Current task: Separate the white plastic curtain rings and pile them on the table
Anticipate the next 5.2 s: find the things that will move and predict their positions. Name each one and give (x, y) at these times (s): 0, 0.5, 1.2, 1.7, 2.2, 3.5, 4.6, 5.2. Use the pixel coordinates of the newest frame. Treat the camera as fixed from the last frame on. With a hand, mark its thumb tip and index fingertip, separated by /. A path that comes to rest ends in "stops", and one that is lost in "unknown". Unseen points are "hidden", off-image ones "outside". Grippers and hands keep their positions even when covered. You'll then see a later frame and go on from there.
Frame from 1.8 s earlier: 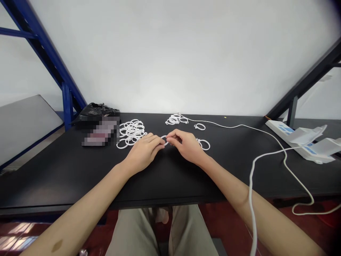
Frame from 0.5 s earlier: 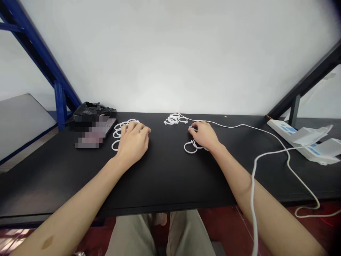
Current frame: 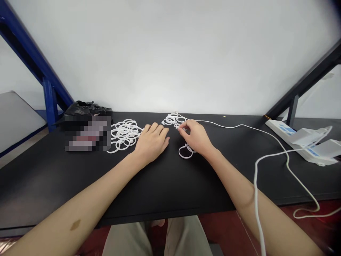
white plastic curtain ring: (180, 127) (167, 133) (166, 137) (167, 136) (166, 137) (149, 131) hidden hidden
left hand: (168, 137)/(166, 131) (170, 142)/(171, 124) (168, 145)/(170, 124) (170, 142)/(172, 129) (171, 143)/(171, 134) (153, 133)/(150, 127) (164, 145)/(167, 141) (165, 146)/(167, 145)
right hand: (180, 129)/(180, 130) (170, 134)/(171, 137) (169, 135)/(168, 133) (172, 133)/(167, 128) (174, 134)/(167, 131) (175, 136)/(172, 131) (173, 138)/(172, 139) (173, 139)/(172, 140)

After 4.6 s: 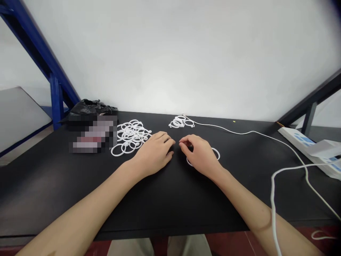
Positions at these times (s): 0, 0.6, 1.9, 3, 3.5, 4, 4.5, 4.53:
small bunch of white curtain rings: (182, 122) (182, 122) (188, 135) (183, 139) hidden hidden hidden hidden
white plastic curtain ring: hidden hidden hidden hidden (176, 135) (176, 138) (149, 128) (147, 128)
left hand: (172, 151)/(175, 146) (173, 152)/(175, 150) (174, 152)/(175, 149) (173, 144)/(173, 146) (173, 143)/(176, 142) (177, 144)/(178, 143) (150, 127)/(153, 128) (149, 127)/(152, 128)
right hand: (182, 144)/(180, 144) (182, 144)/(180, 146) (186, 140)/(183, 136) (182, 143)/(180, 140) (183, 138)/(178, 135) (185, 136)/(179, 137) (184, 136)/(181, 135) (184, 136)/(181, 135)

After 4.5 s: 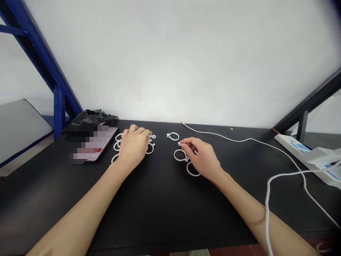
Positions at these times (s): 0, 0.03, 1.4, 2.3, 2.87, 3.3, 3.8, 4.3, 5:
white plastic curtain ring: (180, 155) (180, 155) (175, 148) (176, 145) (175, 146) (175, 148) (175, 149) (158, 135) hidden
left hand: (150, 136)/(153, 137) (149, 136)/(152, 137) (174, 155)/(174, 158) (175, 150)/(176, 152) (176, 153)/(175, 155) (176, 154)/(175, 156) (176, 155)/(174, 158) (160, 141)/(158, 143) (129, 136)/(124, 138)
right hand: (184, 145)/(180, 144) (183, 145)/(180, 144) (180, 151)/(177, 147) (183, 145)/(178, 140) (182, 146)/(178, 144) (182, 147)/(177, 145) (181, 148)/(177, 146) (185, 145)/(182, 141) (186, 146)/(184, 142)

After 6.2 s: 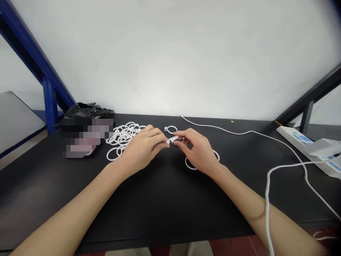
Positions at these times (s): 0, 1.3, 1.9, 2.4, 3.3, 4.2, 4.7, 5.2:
white plastic curtain ring: (172, 140) (168, 142) (145, 122) (145, 130) hidden hidden hidden hidden
white plastic curtain ring: (178, 141) (178, 141) (178, 141) (178, 141) (171, 140) (169, 141) (147, 126) hidden
left hand: (168, 143)/(166, 145) (170, 148)/(169, 151) (148, 129)/(147, 132) (140, 129)/(140, 131) (169, 148)/(171, 146) (169, 148)/(169, 151) (149, 131)/(149, 132) (149, 134)/(154, 135)
right hand: (176, 142)/(173, 136) (176, 143)/(171, 141) (182, 139)/(179, 136) (183, 145)/(182, 146) (179, 141)/(174, 139) (178, 141)/(173, 139) (188, 136)/(187, 133) (196, 139)/(197, 139)

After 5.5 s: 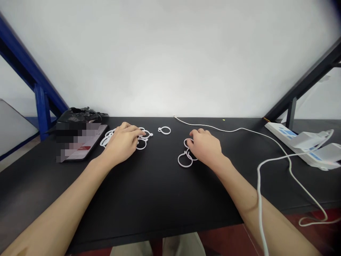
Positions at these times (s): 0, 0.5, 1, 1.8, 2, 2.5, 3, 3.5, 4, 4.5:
white plastic curtain ring: (189, 143) (177, 140) (168, 146) (165, 138) (163, 138) (163, 140) (162, 140) (161, 140) (137, 126) hidden
left hand: (137, 136)/(146, 136) (159, 143)/(163, 141) (171, 156)/(168, 154) (162, 143)/(162, 145) (163, 144)/(162, 146) (163, 145)/(162, 148) (164, 147)/(161, 150) (162, 145)/(162, 146) (136, 128)/(139, 129) (110, 135)/(108, 137)
right hand: (190, 138)/(191, 138) (181, 135)/(177, 135) (170, 140)/(168, 140) (170, 139)/(167, 135) (170, 138)/(167, 136) (170, 138)/(166, 137) (169, 139)/(165, 138) (169, 139)/(165, 137) (182, 139)/(183, 138) (183, 140)/(186, 139)

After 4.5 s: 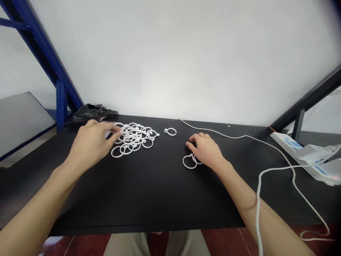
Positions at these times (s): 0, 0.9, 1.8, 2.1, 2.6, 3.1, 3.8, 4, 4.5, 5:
white plastic curtain ring: (171, 132) (171, 132) (167, 133) (162, 133) (167, 141) (167, 143) (167, 141) (160, 134) hidden hidden
left hand: (122, 133)/(119, 134) (154, 142)/(160, 145) (164, 137)/(164, 142) (165, 139)/(163, 144) (170, 146)/(165, 153) (171, 148)/(164, 155) (169, 146)/(168, 149) (162, 139)/(161, 142) (150, 135)/(152, 138) (154, 138)/(159, 139)
right hand: (188, 142)/(191, 142) (180, 143)/(181, 138) (169, 149)/(164, 144) (171, 145)/(170, 140) (175, 143)/(170, 139) (175, 143)/(171, 142) (172, 145)/(170, 143) (177, 141)/(174, 139) (190, 141)/(194, 143) (182, 145)/(182, 142)

